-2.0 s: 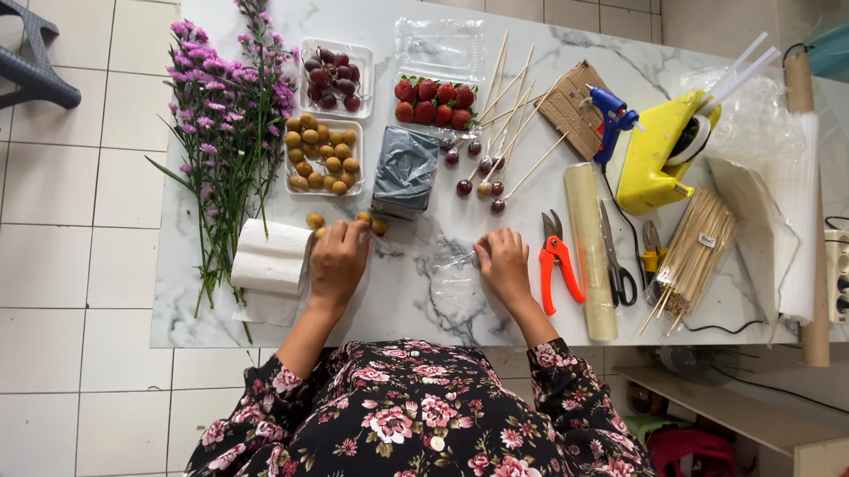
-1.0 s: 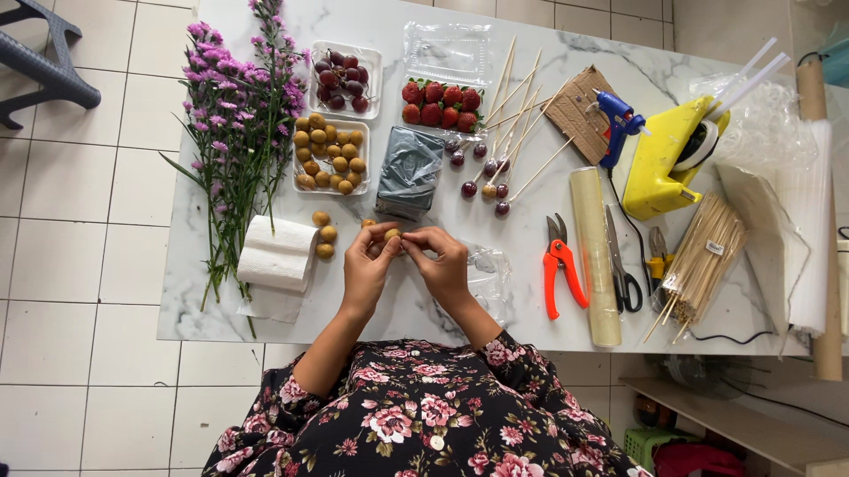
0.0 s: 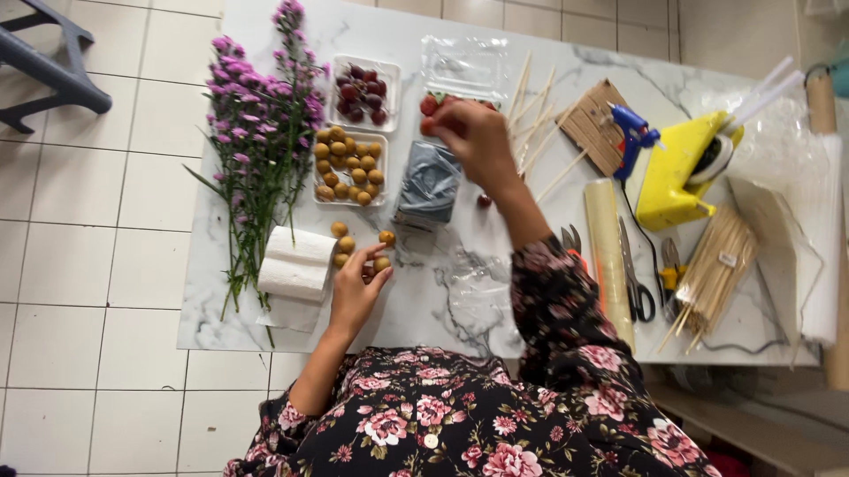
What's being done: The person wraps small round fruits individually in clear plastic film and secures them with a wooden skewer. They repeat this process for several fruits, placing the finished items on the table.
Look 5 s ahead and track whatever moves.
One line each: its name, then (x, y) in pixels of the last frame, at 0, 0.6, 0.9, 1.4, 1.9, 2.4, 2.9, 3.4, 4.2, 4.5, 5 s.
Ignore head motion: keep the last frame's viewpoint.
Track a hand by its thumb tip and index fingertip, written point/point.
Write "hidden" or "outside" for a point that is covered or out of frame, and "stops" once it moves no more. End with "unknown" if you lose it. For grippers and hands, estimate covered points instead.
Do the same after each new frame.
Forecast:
round tan longan fruit: (382, 265) (432, 252) (431, 250) (443, 249) (472, 259) (473, 259) (455, 261) (449, 264) (447, 265) (442, 266) (448, 261)
small piece of clear plastic film: (478, 289) (477, 284) (478, 283) (486, 284) (494, 283) (491, 279) (471, 262) (459, 264) (455, 266) (449, 264) (459, 264)
left hand: (389, 267)/(382, 242) (435, 259)/(440, 243) (429, 257)/(433, 239) (438, 246)/(440, 234) (459, 265)/(479, 251) (477, 269)/(478, 253) (442, 258)/(455, 251) (433, 261)/(446, 252) (429, 265)/(431, 232) (426, 264)/(426, 236) (440, 270)/(453, 251)
right hand: (428, 132)/(428, 124) (474, 257)/(479, 256) (470, 250)/(475, 248) (485, 256)/(479, 254) (479, 241)/(474, 238) (475, 233)/(471, 232) (465, 226)/(465, 208) (455, 270)/(453, 250) (451, 276)/(445, 254) (446, 275)/(444, 253) (441, 269)/(444, 252)

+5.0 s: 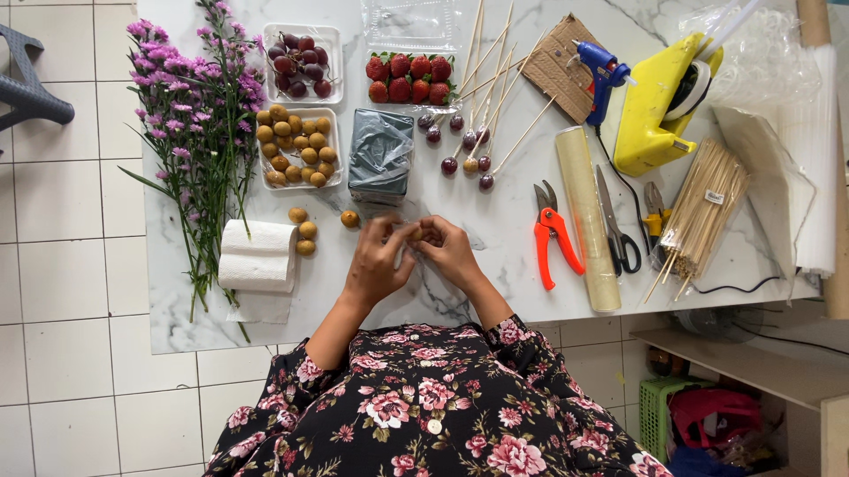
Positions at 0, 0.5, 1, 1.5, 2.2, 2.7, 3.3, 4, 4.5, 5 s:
left hand: (406, 246)/(417, 224) (411, 234)/(408, 224) (407, 240)/(407, 227) (403, 244)/(410, 235) (405, 245)/(410, 238) (409, 253)/(410, 241) (400, 237)/(407, 237) (406, 246)/(408, 243) (397, 244)/(402, 247) (404, 249)/(404, 239)
right hand: (411, 244)/(412, 226) (417, 234)/(417, 234) (419, 215)/(408, 222) (414, 215)/(409, 225) (406, 215)/(407, 222) (407, 232)/(402, 224) (403, 224)/(400, 222) (409, 213)/(403, 213) (400, 225)/(400, 231) (402, 218)/(399, 217)

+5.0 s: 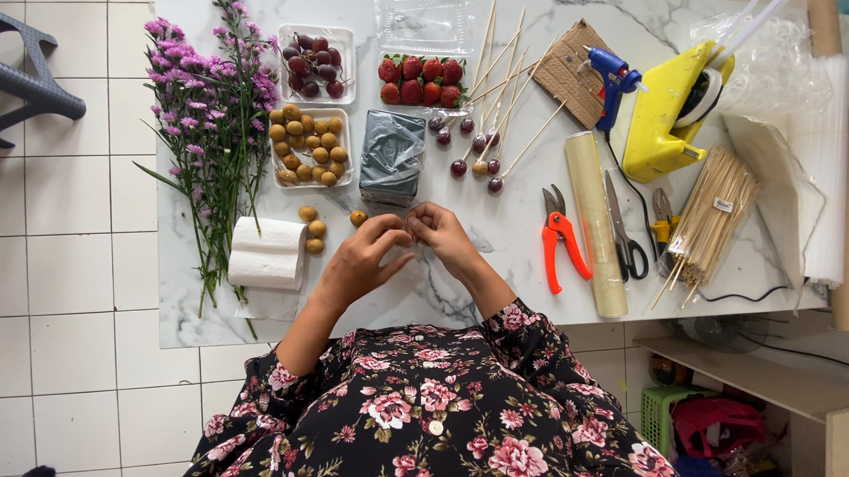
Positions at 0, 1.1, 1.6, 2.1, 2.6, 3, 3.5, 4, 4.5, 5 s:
small piece of clear plastic film: (414, 244) (407, 238) (405, 234) (399, 234) (393, 234) (392, 240) (393, 242) (407, 242) (415, 232) (406, 230)
left hand: (410, 250)/(410, 240) (400, 242)/(394, 228) (397, 246)/(393, 233) (403, 243)/(398, 216) (380, 228)/(381, 237) (377, 217)/(390, 233) (381, 228)/(368, 222) (407, 248)/(411, 233) (405, 242)/(402, 219) (407, 238)/(399, 219)
right hand: (408, 219)/(405, 218) (412, 226)/(411, 214) (410, 222)/(413, 205) (400, 231)/(399, 215) (406, 230)/(413, 204) (403, 240)/(412, 215) (407, 243)/(414, 214) (408, 242)/(413, 210) (415, 233)/(416, 213) (413, 227)/(401, 224)

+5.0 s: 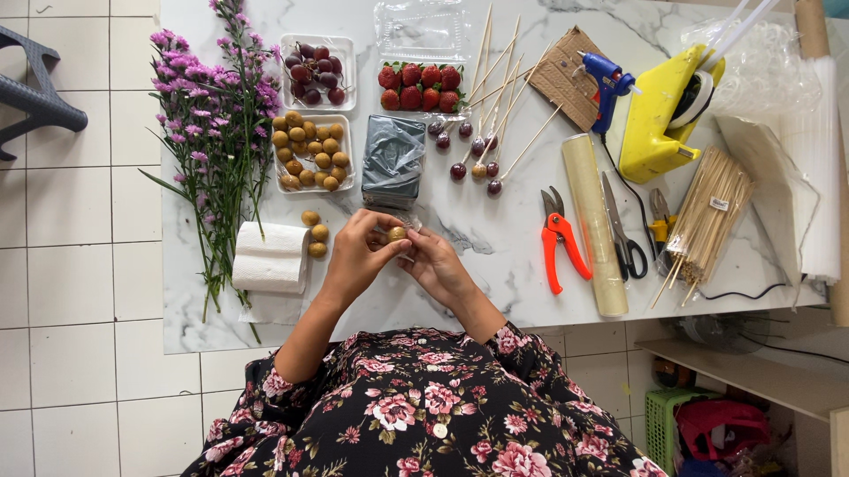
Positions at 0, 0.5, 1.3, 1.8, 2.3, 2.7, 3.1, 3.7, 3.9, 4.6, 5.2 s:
small piece of clear plastic film: (406, 233) (402, 234) (397, 235) (398, 231) (398, 233) (400, 231) (401, 234) (403, 233) (401, 233) (406, 237) (415, 249)
left hand: (407, 241)/(399, 223) (402, 233)/(393, 221) (403, 239)/(391, 223) (399, 233)/(389, 219) (401, 236)/(391, 222) (396, 230)/(388, 217) (397, 233)/(390, 220) (397, 228)/(384, 216) (401, 227)/(385, 217) (405, 244)/(392, 226) (411, 254)/(405, 240)
right hand: (413, 230)/(401, 227) (411, 236)/(408, 238) (405, 236)/(403, 237) (412, 232)/(402, 238) (406, 237)/(402, 235) (413, 235)/(407, 236) (418, 224)/(404, 235) (427, 230)/(412, 231) (410, 238)/(404, 244) (440, 216)/(410, 225) (422, 238)/(416, 225)

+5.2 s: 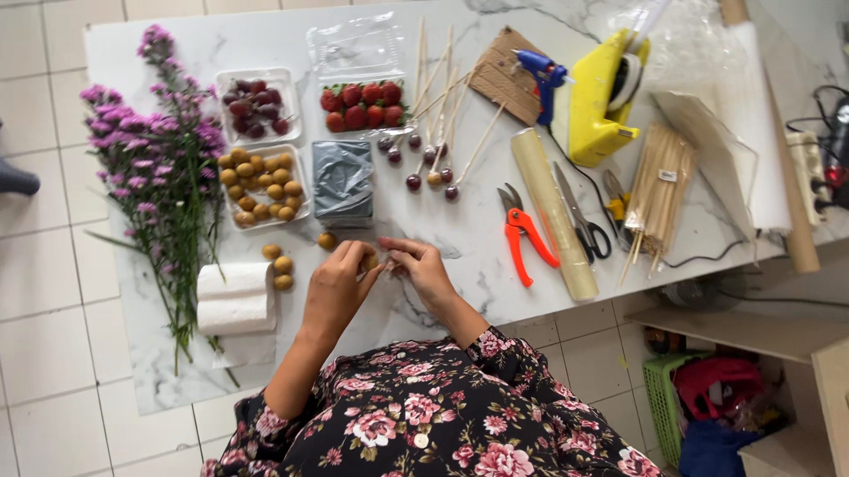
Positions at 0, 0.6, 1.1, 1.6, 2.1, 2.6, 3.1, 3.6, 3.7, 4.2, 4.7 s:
round tan longan fruit: (370, 262) (360, 253) (359, 236) (351, 226) (340, 226) (347, 232) (346, 234) (345, 237) (342, 242) (342, 247) (336, 259)
small piece of clear plastic film: (383, 264) (375, 255) (374, 234) (366, 234) (361, 237) (364, 246) (358, 247) (364, 249) (367, 249) (367, 258) (366, 268)
wooden skewer: (630, 260) (630, 260) (624, 250) (625, 263) (695, 286) (394, 264) (391, 263) (391, 266) (392, 266) hidden hidden
left hand: (379, 269)/(370, 257) (369, 263)/(367, 243) (365, 243)/(367, 228) (359, 234)/(355, 215) (353, 233)/(345, 216) (349, 239)/(355, 220) (318, 226)/(354, 219) (353, 250)/(352, 222) (356, 258)/(352, 227) (357, 264)/(354, 235) (349, 272)/(351, 254)
right hand: (390, 252)/(382, 240) (581, 233)/(583, 228) (623, 258)/(632, 258) (630, 272)/(633, 273) (743, 302)/(737, 280) (383, 265)/(371, 249) (378, 260)/(371, 234) (376, 263)/(369, 232) (377, 263)/(370, 236) (376, 267)/(369, 246) (374, 273)/(369, 245)

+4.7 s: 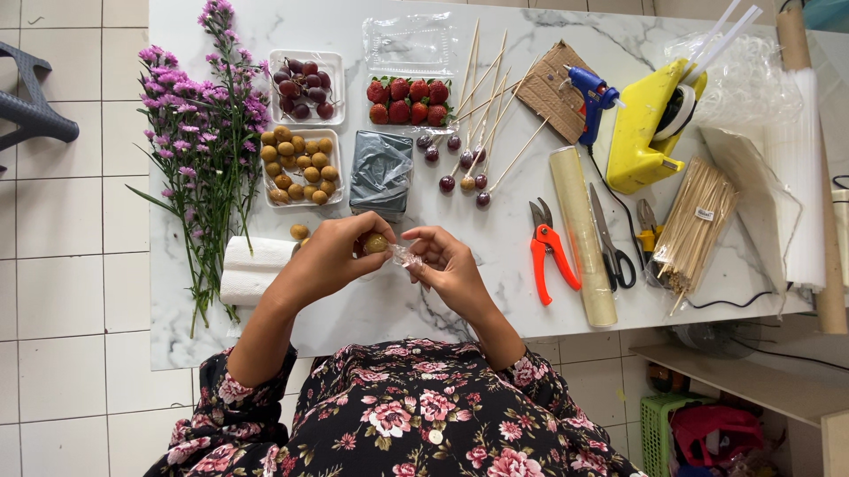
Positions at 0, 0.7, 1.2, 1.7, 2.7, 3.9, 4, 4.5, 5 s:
round tan longan fruit: (375, 242) (374, 245) (374, 238) (394, 229) (401, 218) (384, 204) (387, 205) (405, 206) (403, 202)
small piece of clear plastic film: (401, 256) (389, 252) (381, 244) (397, 236) (401, 223) (385, 209) (388, 210) (405, 210) (403, 206)
wooden skewer: hidden hidden hidden (424, 288) (416, 293) (396, 293) (397, 293) (407, 294) (406, 289)
left hand: (385, 257)/(390, 240) (384, 260)/(386, 243) (382, 256)/(385, 220) (399, 252)/(394, 198) (403, 231)/(400, 237) (383, 216)/(380, 222) (384, 216)/(381, 224) (404, 222)/(397, 228) (403, 220)/(397, 229)
right hand: (407, 263)/(405, 234) (390, 253)/(394, 239) (389, 253)/(389, 243) (407, 243)/(410, 238) (403, 235)/(409, 234) (391, 242)/(389, 235) (415, 239)/(408, 232) (704, 142)/(675, 149) (658, 187)/(668, 186)

